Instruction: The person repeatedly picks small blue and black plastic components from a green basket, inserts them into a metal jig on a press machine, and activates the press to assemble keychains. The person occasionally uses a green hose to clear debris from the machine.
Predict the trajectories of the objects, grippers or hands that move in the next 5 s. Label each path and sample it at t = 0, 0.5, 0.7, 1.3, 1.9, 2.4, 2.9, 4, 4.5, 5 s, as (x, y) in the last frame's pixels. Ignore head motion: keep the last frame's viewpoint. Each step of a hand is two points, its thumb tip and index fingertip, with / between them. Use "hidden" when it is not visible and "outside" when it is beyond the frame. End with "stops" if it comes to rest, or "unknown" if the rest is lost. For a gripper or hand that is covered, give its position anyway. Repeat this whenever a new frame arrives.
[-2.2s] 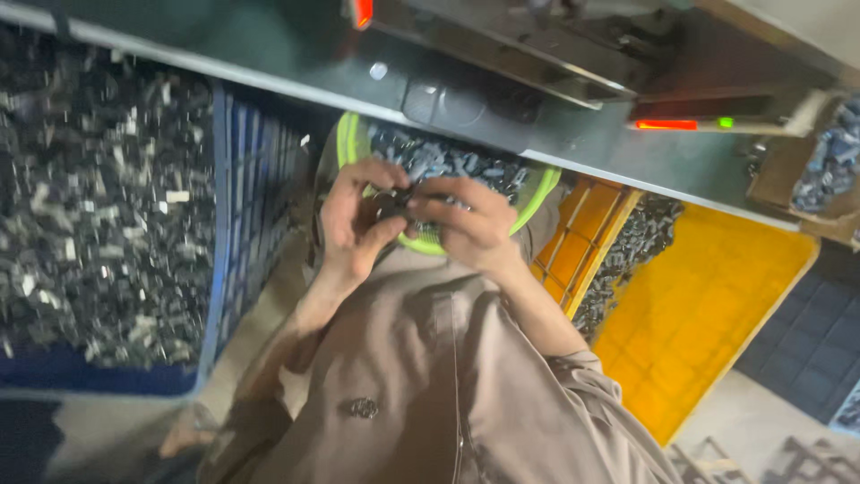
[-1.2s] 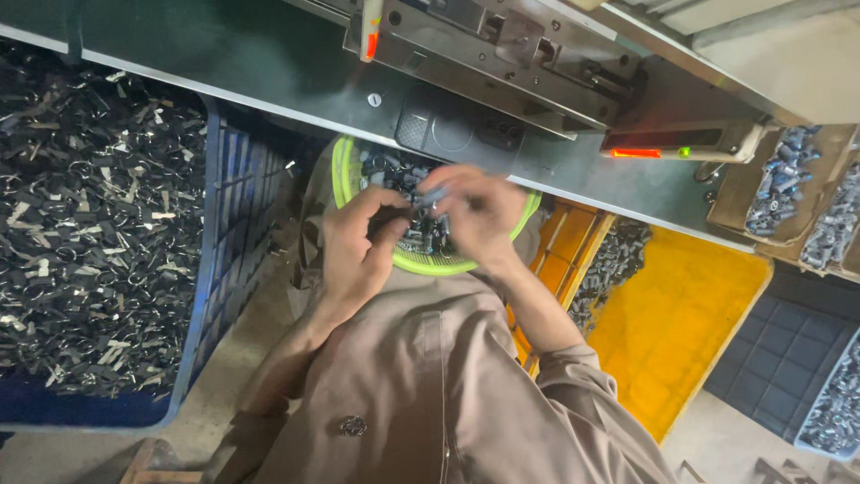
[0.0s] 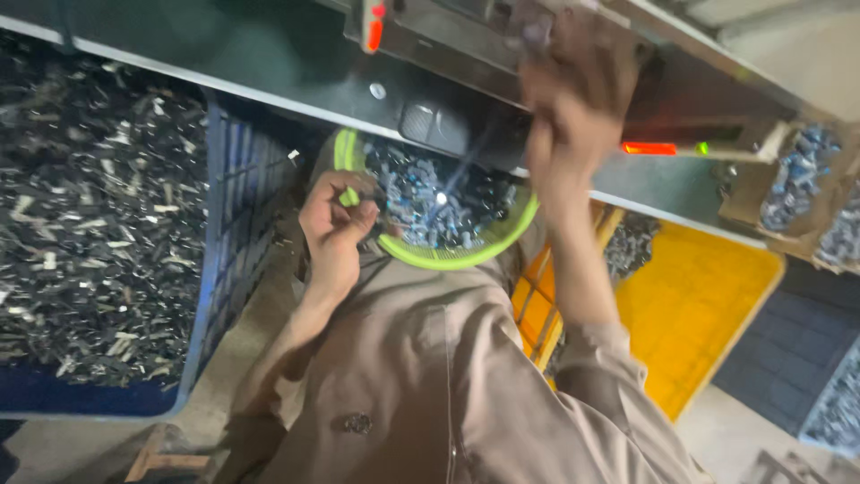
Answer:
small blue plastic component: hidden (392, 220) (404, 215) (438, 200) hidden hidden hidden hidden hidden hidden
small blue plastic component: hidden hidden hidden hidden hidden (410, 210) (468, 198) (436, 264) (506, 152) (552, 17)
bunch of black metal clips: (360, 198) (361, 225) (376, 223) (383, 232) (361, 240) (380, 230) (387, 218) (389, 253) (364, 224) (357, 240)
left hand: (375, 204)/(365, 187) (392, 226)/(378, 204) (400, 229)/(382, 206) (404, 238)/(405, 223) (375, 241)/(386, 248) (398, 232)/(393, 212) (403, 217)/(404, 212) (428, 261)/(421, 254) (384, 225)/(376, 219) (391, 240)/(386, 237)
right hand: (531, 101)/(526, 102) (405, 231)/(407, 198) (412, 222)/(415, 198) (443, 197)/(460, 181) (541, 31)/(549, 21) (434, 222)/(424, 203) (464, 197)/(482, 191) (441, 253)/(451, 245) (504, 153)/(526, 134) (565, 32)/(567, 11)

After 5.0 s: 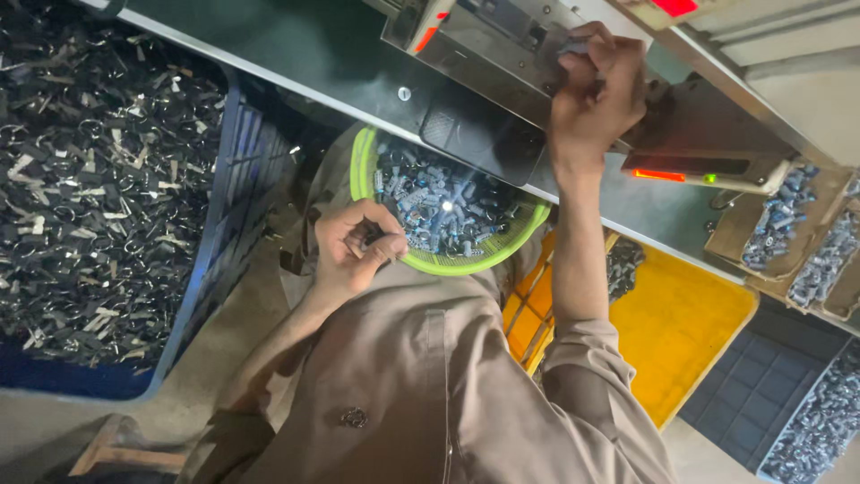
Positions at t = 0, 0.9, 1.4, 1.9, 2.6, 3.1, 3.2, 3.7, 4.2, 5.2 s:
small blue plastic component: hidden (437, 221) (479, 205) (443, 253) (457, 236) (610, 71) (583, 51) hidden hidden hidden
small blue plastic component: hidden hidden hidden hidden hidden hidden hidden hidden (434, 221) (432, 263)
bunch of black metal clips: (367, 235) (397, 220) (374, 220) (402, 250) (391, 226) (370, 221) (373, 223) (386, 217) (397, 223) (368, 231)
left hand: (400, 239)/(396, 235) (421, 224)/(414, 213) (393, 228)/(391, 227) (430, 255)/(438, 242) (407, 234)/(407, 221) (388, 233)/(380, 210) (387, 234)/(380, 210) (398, 227)/(392, 206) (418, 222)/(418, 217) (415, 244)/(408, 254)
right hand: (585, 63)/(590, 43) (448, 217)/(460, 214) (467, 206)/(485, 195) (445, 258)/(457, 240) (456, 237)/(463, 220) (590, 51)/(602, 41) (583, 56)/(597, 45) (434, 216)/(440, 190) (437, 217)/(458, 212) (437, 260)/(447, 258)

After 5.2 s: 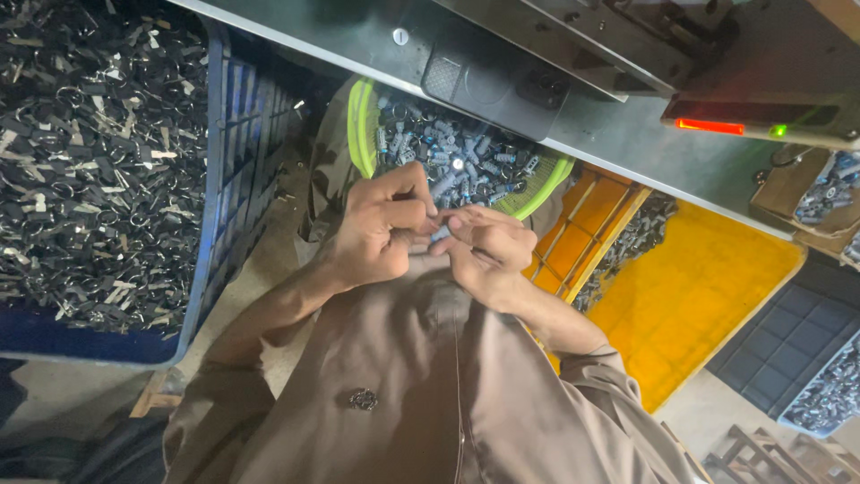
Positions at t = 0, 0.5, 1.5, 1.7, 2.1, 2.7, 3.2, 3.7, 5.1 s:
small blue plastic component: (439, 233) (458, 173) hidden hidden hidden hidden hidden hidden hidden
small blue plastic component: hidden (387, 188) (423, 189) (433, 185) (453, 163) hidden hidden hidden hidden
bunch of black metal clips: (369, 201) (352, 206) (383, 197) (390, 192) (328, 222) hidden hidden hidden hidden
left hand: (420, 212)/(413, 224) (374, 201)/(370, 189) (404, 198)/(397, 176) (414, 195)/(410, 184) (349, 202)/(343, 193) (427, 169)/(431, 157) (464, 123)/(470, 117) (459, 183)/(453, 166) (489, 186)/(505, 171)
right hand: (446, 227)/(457, 226) (461, 179)/(474, 161) (431, 185)/(431, 168) (452, 182)/(459, 179) (448, 167)/(464, 152) unknown

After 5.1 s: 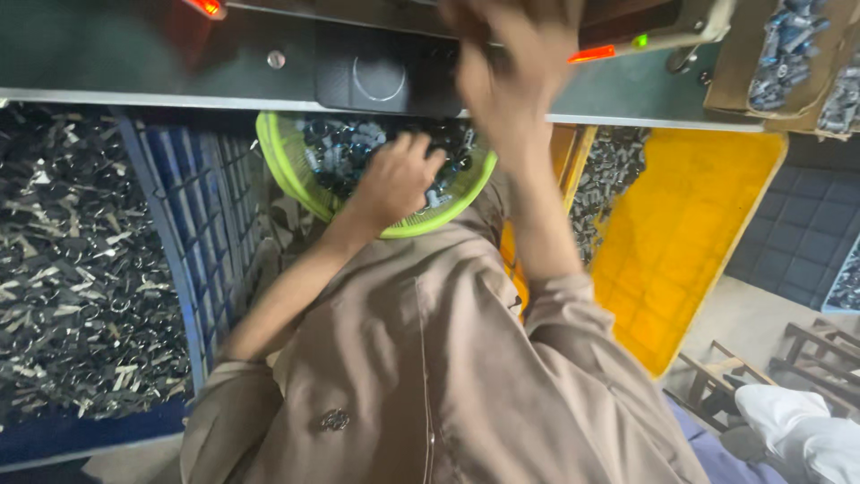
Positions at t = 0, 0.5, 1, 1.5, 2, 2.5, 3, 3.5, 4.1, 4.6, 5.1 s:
small blue plastic component: hidden hidden (407, 177) (416, 159) outside hidden hidden hidden hidden hidden hidden
bunch of black metal clips: hidden hidden (380, 177) (358, 202) (310, 199) (291, 205) (338, 198) (289, 211) hidden hidden hidden
left hand: (432, 173)/(443, 154) (443, 160)/(452, 152) (392, 190)/(392, 172) (378, 196)/(371, 187) (326, 194)/(337, 191) (316, 192)/(318, 195) (360, 193)/(355, 185) (318, 207)/(314, 198) (399, 138)/(393, 135) (395, 128)/(388, 125) (370, 189)/(364, 176)
right hand: (478, 53)/(485, 45) (479, 159)/(486, 145) (421, 185)/(415, 169) (414, 167)/(425, 141) outside (383, 156)/(378, 126) (387, 176)/(411, 155) outside (460, 33)/(455, 23) (432, 151)/(433, 144) (398, 179)/(402, 163)

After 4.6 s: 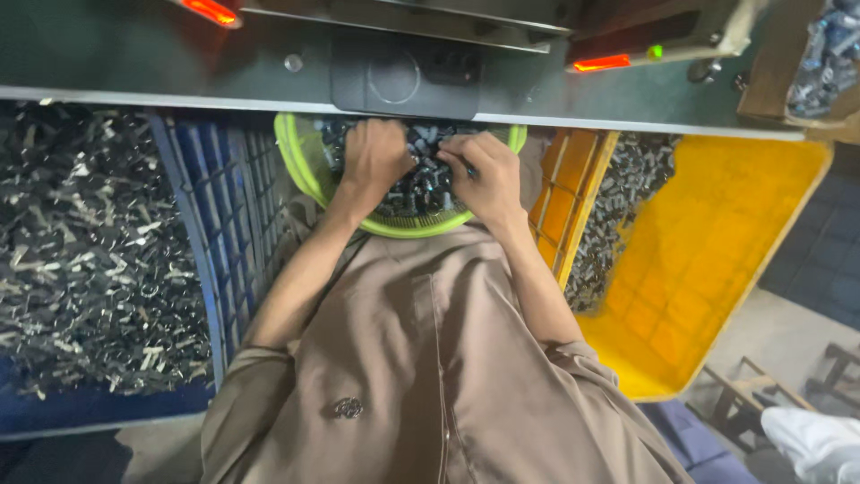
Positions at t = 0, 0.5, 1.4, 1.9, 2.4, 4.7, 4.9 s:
small blue plastic component: hidden (404, 178) (418, 153) hidden hidden hidden hidden
left hand: (411, 129)/(405, 126) (382, 191)/(376, 178) (111, 236)/(196, 247) (353, 202)/(351, 193) (410, 144)/(409, 135) (342, 205)/(355, 205) (343, 201)/(344, 196)
right hand: (447, 153)/(448, 147) (412, 180)/(417, 165) (419, 143)/(426, 139) unknown

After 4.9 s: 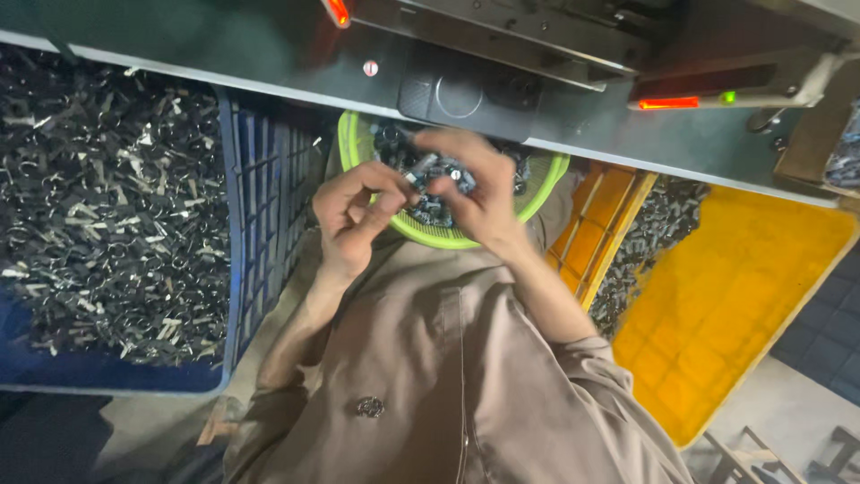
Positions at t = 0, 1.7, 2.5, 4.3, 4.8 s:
left hand: (396, 199)/(396, 195) (485, 156)/(467, 157) (461, 196)/(454, 179) (345, 212)/(377, 212) (364, 204)/(387, 213)

